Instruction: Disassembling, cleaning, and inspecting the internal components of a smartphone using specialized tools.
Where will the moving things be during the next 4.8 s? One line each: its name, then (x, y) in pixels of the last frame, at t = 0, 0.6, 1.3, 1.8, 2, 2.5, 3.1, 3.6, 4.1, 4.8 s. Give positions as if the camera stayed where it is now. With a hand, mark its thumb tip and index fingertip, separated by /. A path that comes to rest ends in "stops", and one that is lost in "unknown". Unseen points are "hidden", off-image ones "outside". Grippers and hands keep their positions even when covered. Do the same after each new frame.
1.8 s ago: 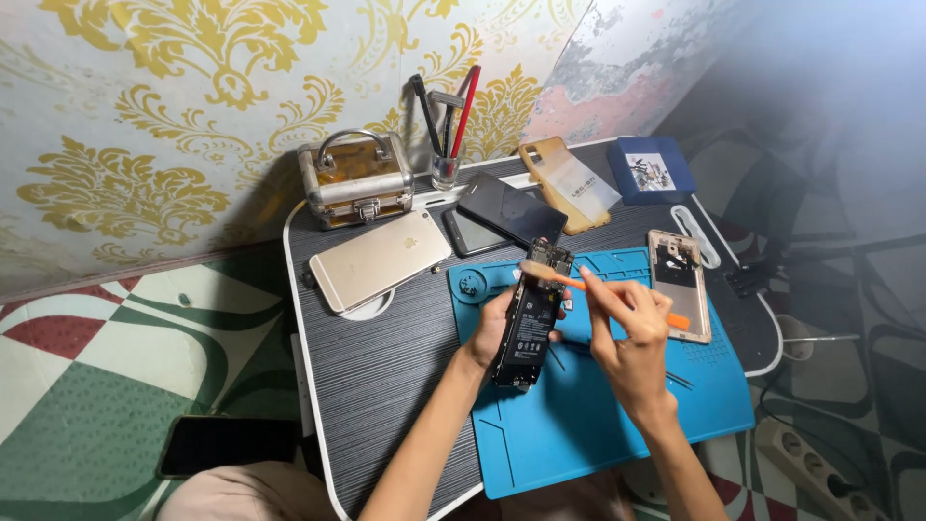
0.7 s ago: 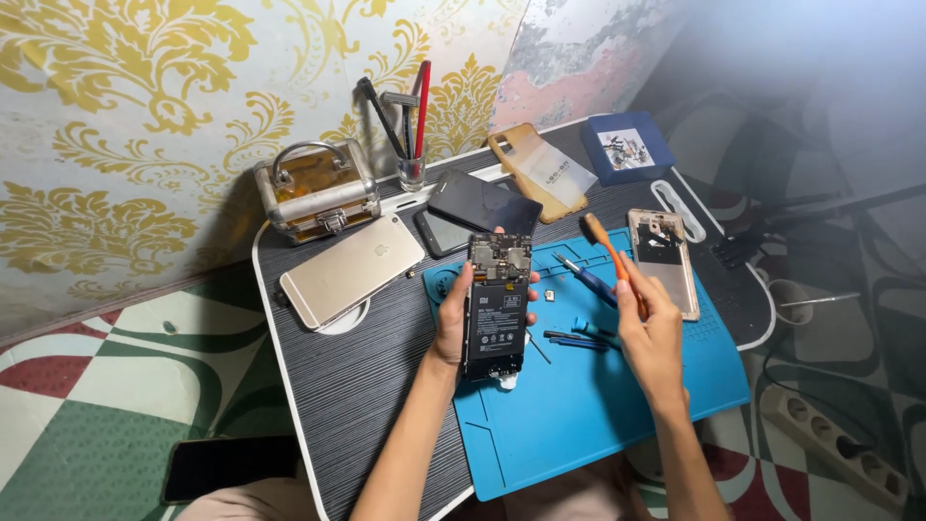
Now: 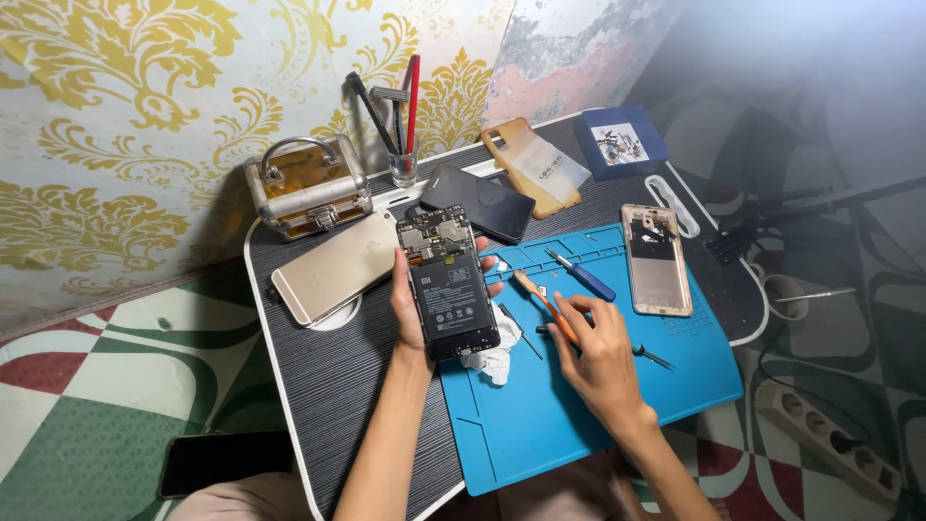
opened black smartphone with exposed battery: (447, 284) (456, 282) (478, 299) (479, 292) (469, 294) (455, 279) stops
orange toothbrush: (557, 318) (539, 330) (510, 349) stops
crumpled white tissue: (493, 352) (497, 321) (473, 236) (455, 290) (458, 312) (460, 368) (467, 338) (478, 335) (470, 337) (449, 342)
left hand: (392, 245)/(466, 233) (412, 248)/(482, 241) (441, 258)/(478, 273) (447, 247)/(472, 235) (437, 243)/(454, 232) (405, 252)/(469, 243) (395, 252)/(475, 243) (396, 254)/(474, 241) (394, 258)/(460, 233) (397, 260)/(460, 234)
right hand: (550, 323)/(552, 296) (517, 329)/(509, 320) (508, 238)/(498, 218) (513, 284)/(486, 276) (510, 308)/(484, 303) (507, 378)/(486, 355) (509, 346)/(497, 330) (500, 360)/(494, 338) (494, 360)/(483, 342) (468, 379)/(449, 362)

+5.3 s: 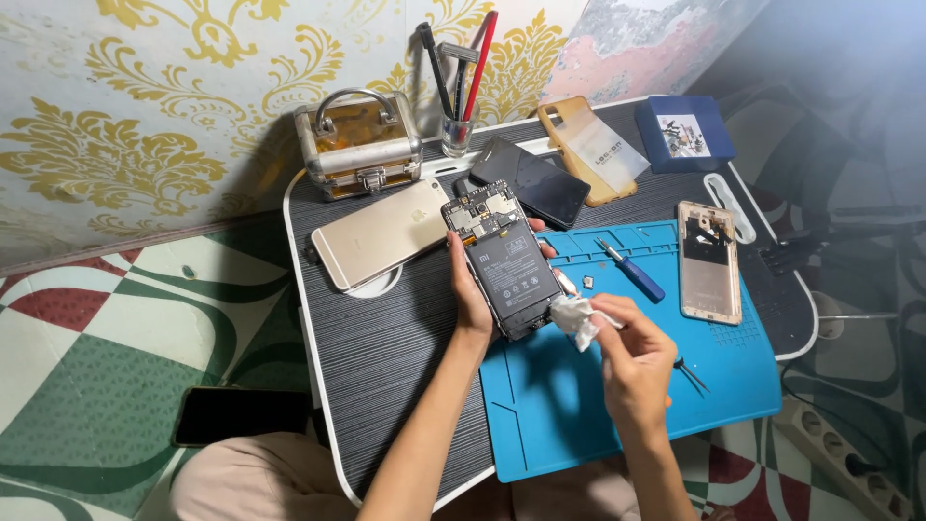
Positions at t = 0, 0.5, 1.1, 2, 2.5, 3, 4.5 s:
crumpled white tissue: (574, 317) (618, 304) (599, 359) (608, 357) (604, 350) (605, 348) (591, 329)
left hand: (449, 231)/(518, 207) (445, 221)/(538, 214) (451, 230)/(523, 209) (455, 229)/(529, 208) (452, 220)/(554, 214) (455, 220)/(560, 218) (456, 220)/(559, 220)
right hand: (594, 325)/(589, 308) (643, 302)/(634, 292) (560, 337)/(565, 316) (570, 332)/(575, 321) (560, 331)/(573, 314) (557, 333)/(572, 323) (576, 326)/(573, 312)

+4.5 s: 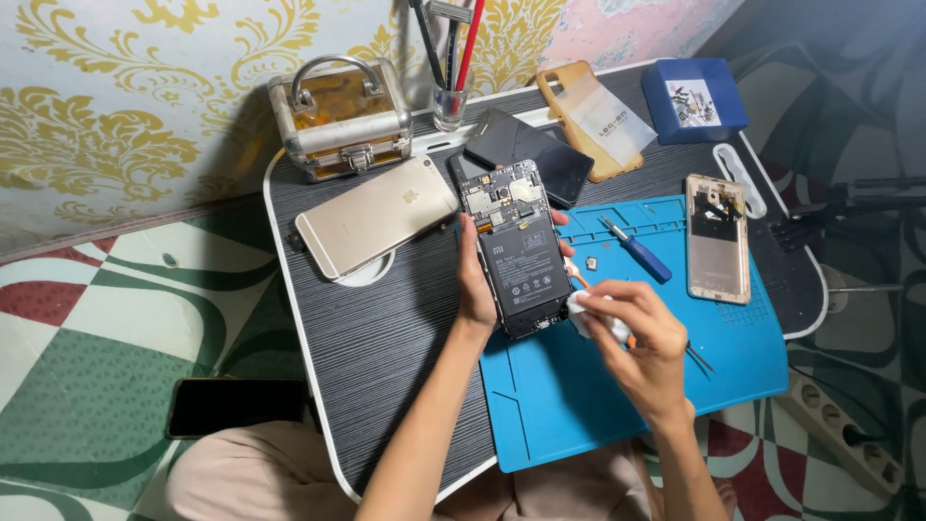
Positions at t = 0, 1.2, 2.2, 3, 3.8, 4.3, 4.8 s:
opened black smartphone with exposed battery: (517, 249) (536, 260) (557, 296) (560, 295) (555, 292) stops
crumpled white tissue: (596, 317) (652, 267) (666, 248) (682, 250) (633, 283) stops
small silver metal bracket: (592, 263) (592, 263) hidden hidden hidden (615, 265) (612, 269)
left hand: (451, 202)/(563, 200) (484, 201)/(583, 225) (542, 214)/(605, 283) (548, 220)/(604, 292) (538, 215)/(601, 284) (538, 208)/(603, 279) (523, 218)/(593, 283)
right hand: (580, 315)/(578, 300) (666, 255)/(662, 240) (696, 244)/(688, 239) (707, 244)/(701, 237) (674, 249)/(662, 231) (623, 272)/(627, 259) (616, 275)/(623, 264)

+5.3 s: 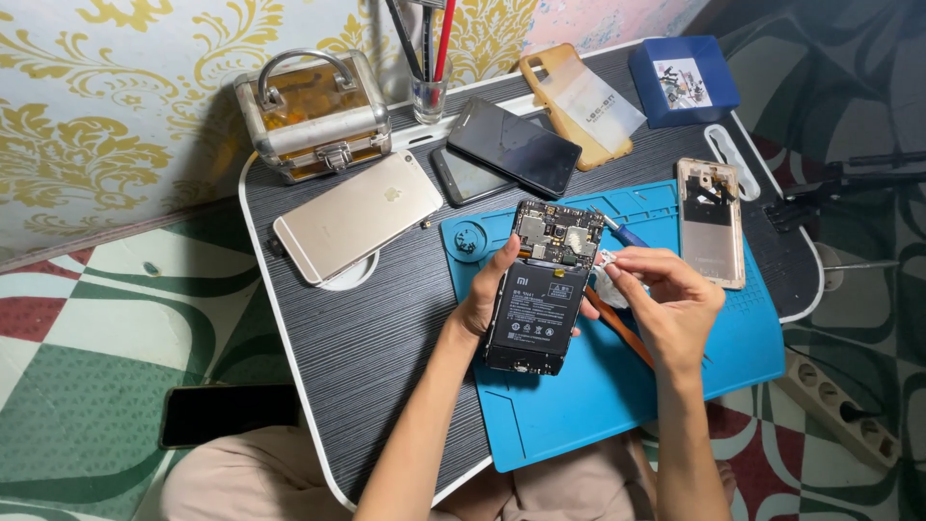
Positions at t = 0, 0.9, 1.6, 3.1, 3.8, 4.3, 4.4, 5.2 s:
small silver metal bracket: (605, 259) (610, 258) (612, 263) (609, 264) (609, 264) (607, 260) (606, 260) (565, 250)
left hand: (511, 211)/(588, 276) (538, 235)/(585, 281) (517, 217)/(585, 278) (514, 215)/(589, 275) (521, 211)/(590, 279) (514, 207)/(592, 269) (513, 210)/(592, 272) (535, 243)/(578, 248)
right hand: (604, 269)/(618, 261) (612, 256)/(621, 255) (619, 275)/(612, 270) (612, 266)/(623, 254) (609, 268)/(618, 264) (612, 270)/(608, 270) (612, 264)/(612, 265) (576, 247)/(563, 259)

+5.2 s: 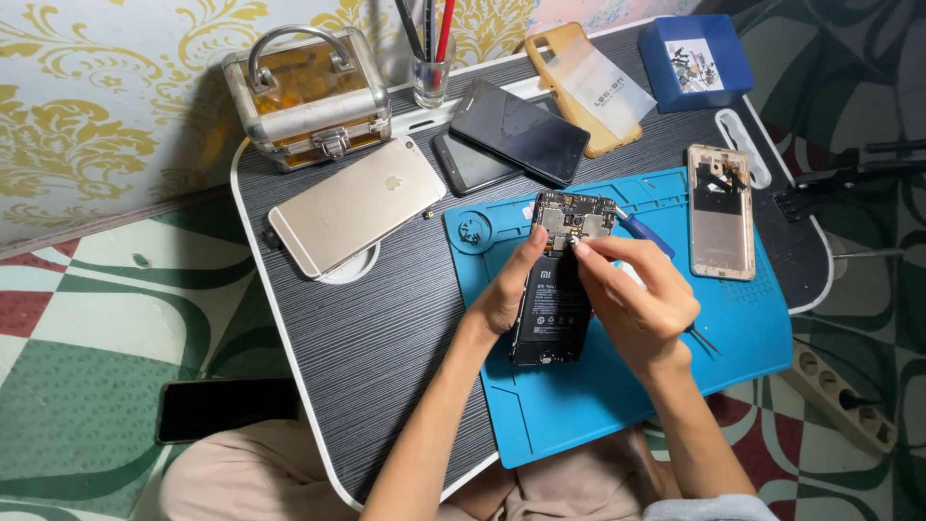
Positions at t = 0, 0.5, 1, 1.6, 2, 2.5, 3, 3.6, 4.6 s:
opened black smartphone with exposed battery: (560, 278) (561, 275) (564, 281) (563, 285) (567, 287) stops
small silver metal bracket: (574, 240) (567, 239) (566, 244) (569, 252) (572, 252) (589, 255) (584, 257) stops
left hand: (541, 232)/(586, 237) (540, 228)/(590, 233) (563, 242)/(574, 269) (577, 261)/(568, 268) (593, 262)/(569, 268) (602, 261)/(570, 285) (593, 263)/(588, 268) (587, 256)/(573, 277) (588, 261)/(582, 273)
right hand: (587, 237)/(573, 251) (585, 244)/(563, 249) (580, 246)/(579, 241) (589, 256)/(584, 251) (592, 260)/(587, 255) (613, 251)/(628, 211) (589, 265)/(615, 211) (583, 264)/(620, 231) (586, 268)/(633, 239)

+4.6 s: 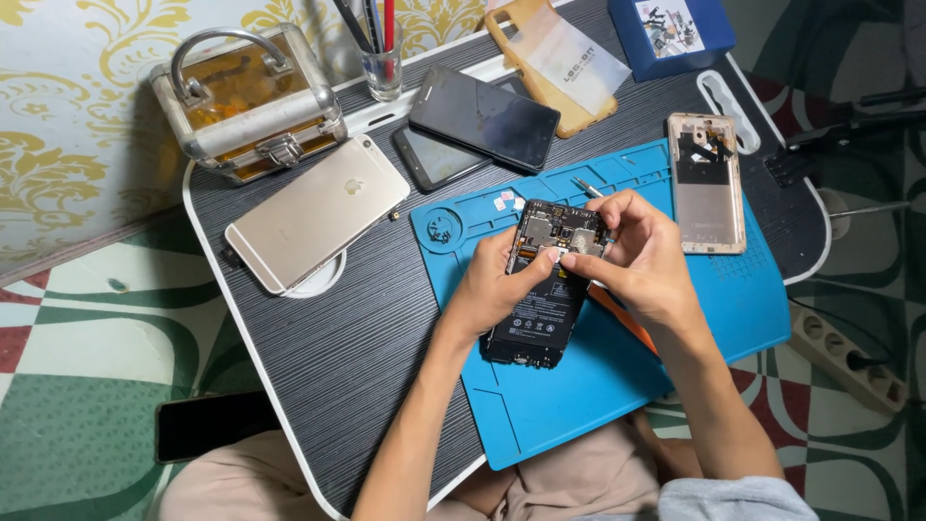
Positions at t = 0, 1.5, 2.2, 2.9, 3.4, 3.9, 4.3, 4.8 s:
opened black smartphone with exposed battery: (544, 284) (545, 285) (541, 291) (537, 285) (539, 292) (540, 303) (537, 305) (524, 308)
crumpled white tissue: (606, 271) (606, 271) (626, 282) (575, 307) (594, 291) (587, 244) (516, 256) (486, 246)
right hand: (557, 260)/(603, 227) (572, 262)/(583, 189) (607, 293)/(600, 268) (563, 311)/(573, 291) (601, 273)/(610, 240) (609, 230)/(594, 218) (537, 226)/(522, 223) (518, 222)/(516, 228)

